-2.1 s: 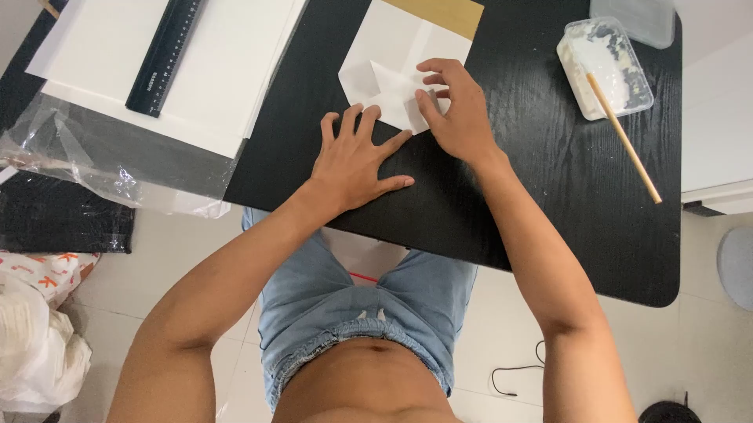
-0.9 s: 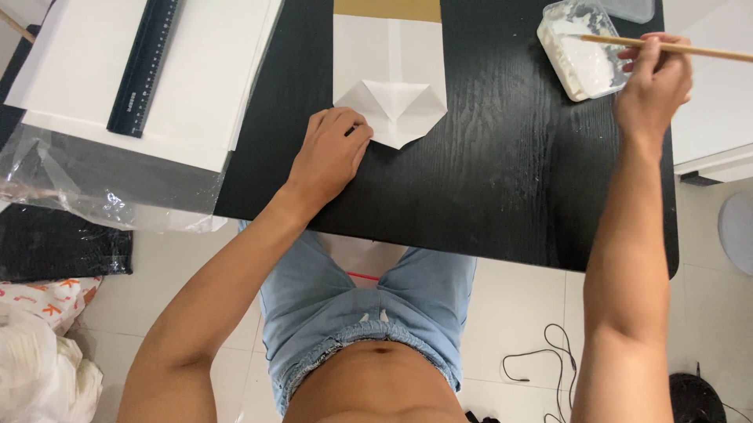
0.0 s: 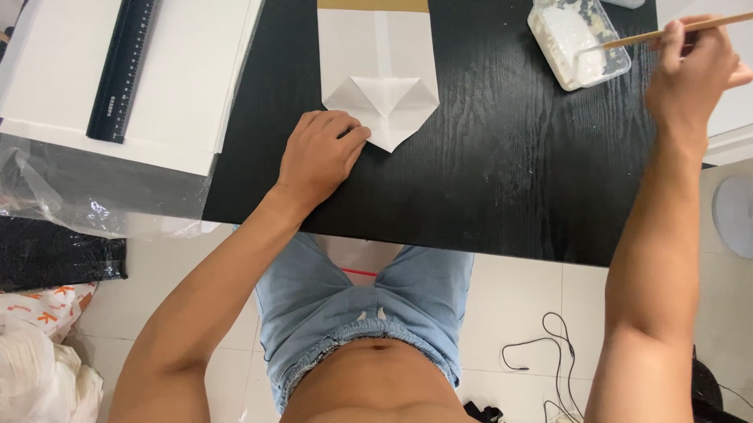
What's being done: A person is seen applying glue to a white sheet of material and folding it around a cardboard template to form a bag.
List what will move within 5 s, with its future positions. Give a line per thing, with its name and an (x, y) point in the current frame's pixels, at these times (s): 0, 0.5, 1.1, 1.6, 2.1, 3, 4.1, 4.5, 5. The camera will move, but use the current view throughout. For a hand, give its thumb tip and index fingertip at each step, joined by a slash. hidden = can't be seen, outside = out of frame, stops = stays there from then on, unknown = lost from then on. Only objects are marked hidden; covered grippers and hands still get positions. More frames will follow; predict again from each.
long wooden glue brush: (671, 33) (681, 38) (574, 142) (545, 152) (540, 151) (544, 153) (537, 162) (538, 160) (537, 127)
right hand: (677, 16)/(665, 31) (728, 37)/(720, 32) (562, 136)/(555, 135) (530, 142)/(521, 146) (523, 141)/(512, 147) (517, 142)/(510, 146) (507, 150)/(502, 153) (505, 149)/(501, 151) (501, 126)/(499, 118)

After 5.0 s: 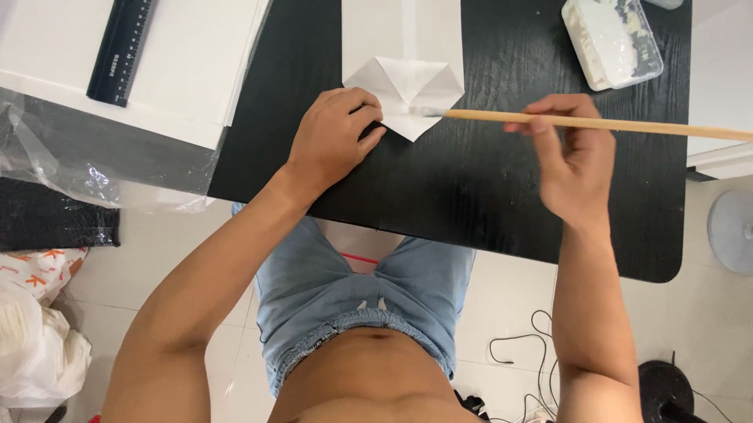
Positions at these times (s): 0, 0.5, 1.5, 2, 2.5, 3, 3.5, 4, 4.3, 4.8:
long wooden glue brush: (585, 122) (538, 124) (576, 123) (573, 94) (542, 76) (552, 70) (563, 65) (552, 80) (562, 70) (549, 93)
left hand: (381, 127)/(377, 121) (380, 129)/(369, 127) (377, 129)/(365, 119) (376, 129)/(369, 102) (377, 128)/(371, 101) (379, 127)/(372, 104) (381, 129)/(373, 102) stops
right hand: (535, 119)/(533, 110) (488, 119)/(480, 114) (524, 118)/(520, 113) (483, 93)/(484, 87) (455, 87)/(462, 92) (462, 81)/(466, 83) (473, 76)/(474, 82) (459, 96)/(464, 99) (479, 74)/(483, 82) (459, 100)/(461, 105)

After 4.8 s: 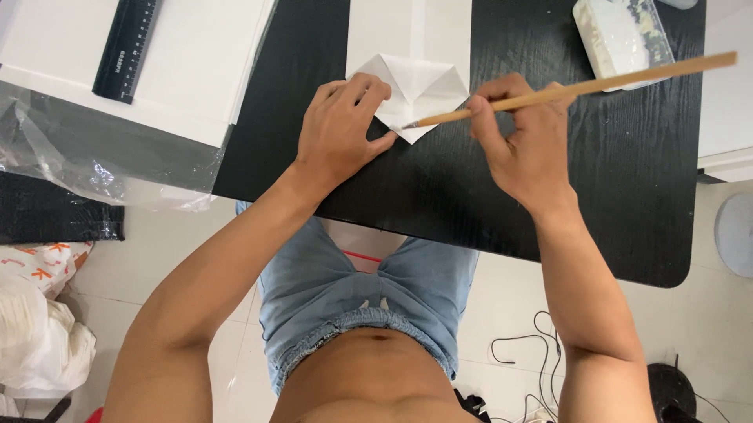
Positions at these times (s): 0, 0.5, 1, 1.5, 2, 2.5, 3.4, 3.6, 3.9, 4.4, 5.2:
long wooden glue brush: (565, 92) (595, 138) (601, 164) (593, 172) (582, 177) (582, 184) (581, 185) (579, 187) (586, 177) (588, 172) (601, 153)
right hand: (471, 97)/(473, 102) (547, 122)/(544, 128) (538, 136)/(533, 140) (531, 148)/(536, 141) (517, 159)/(521, 153) (515, 164)/(516, 158) (519, 172)/(517, 165) (514, 174)/(512, 166) (524, 162)/(520, 154) (520, 154)/(524, 146) (527, 135)/(528, 133)

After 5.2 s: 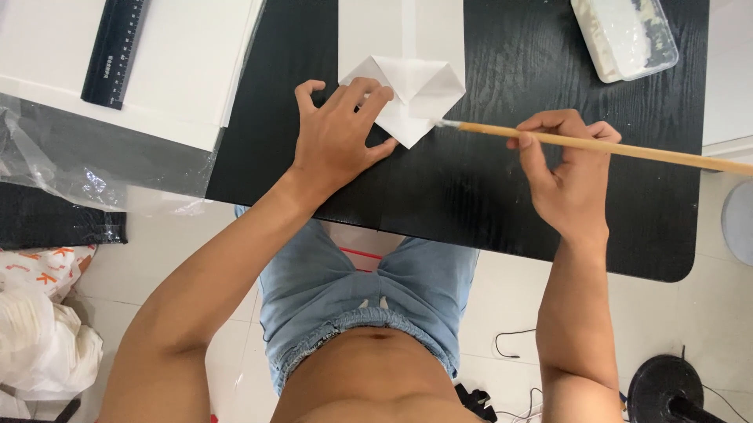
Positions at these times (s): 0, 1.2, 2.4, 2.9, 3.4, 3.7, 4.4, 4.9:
long wooden glue brush: (595, 146) (542, 55) (540, 55) (540, 60) (546, 60) (555, 56) (537, 65) (533, 60)
left hand: (393, 125)/(388, 91) (382, 124)/(379, 76) (381, 123)/(379, 77) stops
right hand: (520, 129)/(521, 127) (443, 86)/(450, 76) (446, 94)/(450, 88) (447, 92)/(448, 90) (449, 95)/(453, 90) (458, 84)/(462, 81) (446, 95)/(449, 90) (441, 89)/(444, 84)

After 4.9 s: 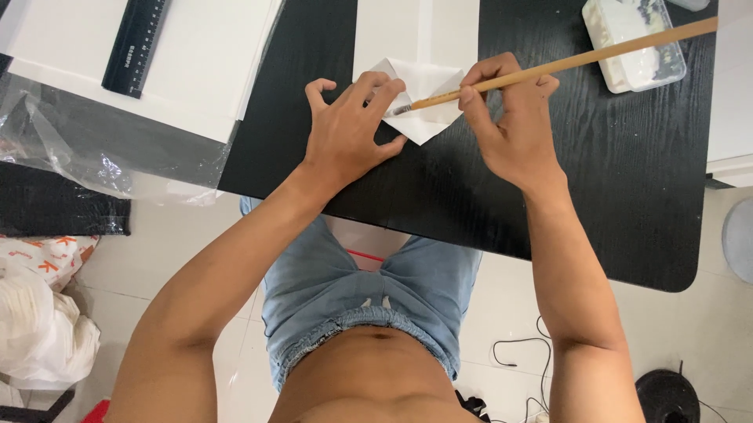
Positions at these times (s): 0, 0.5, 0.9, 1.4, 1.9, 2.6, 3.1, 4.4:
long wooden glue brush: (555, 67) (591, 97) (586, 103) (566, 86) (589, 89) (589, 101) (588, 107) (600, 138)
right hand: (461, 92)/(464, 87) (501, 117)/(503, 114) (490, 114)/(493, 109) (472, 101)/(478, 93) (499, 113)/(500, 109) (499, 119)/(502, 116) (496, 121)/(500, 117) (514, 127)/(517, 130)

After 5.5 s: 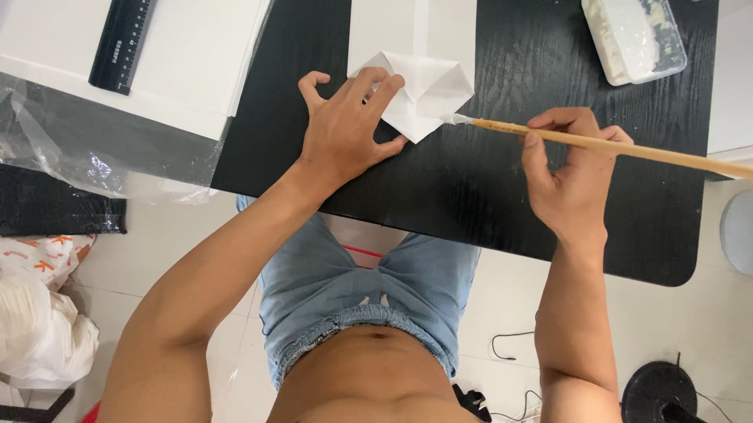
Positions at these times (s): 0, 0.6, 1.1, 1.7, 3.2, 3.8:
long wooden glue brush: (602, 145) (598, 136) (590, 142) (589, 140) (673, 139) (659, 116)
right hand: (529, 131)/(533, 123) (527, 130)/(529, 126) (510, 136)/(511, 129) (510, 136)/(510, 131) (649, 118)/(643, 101) (642, 103)/(669, 81)

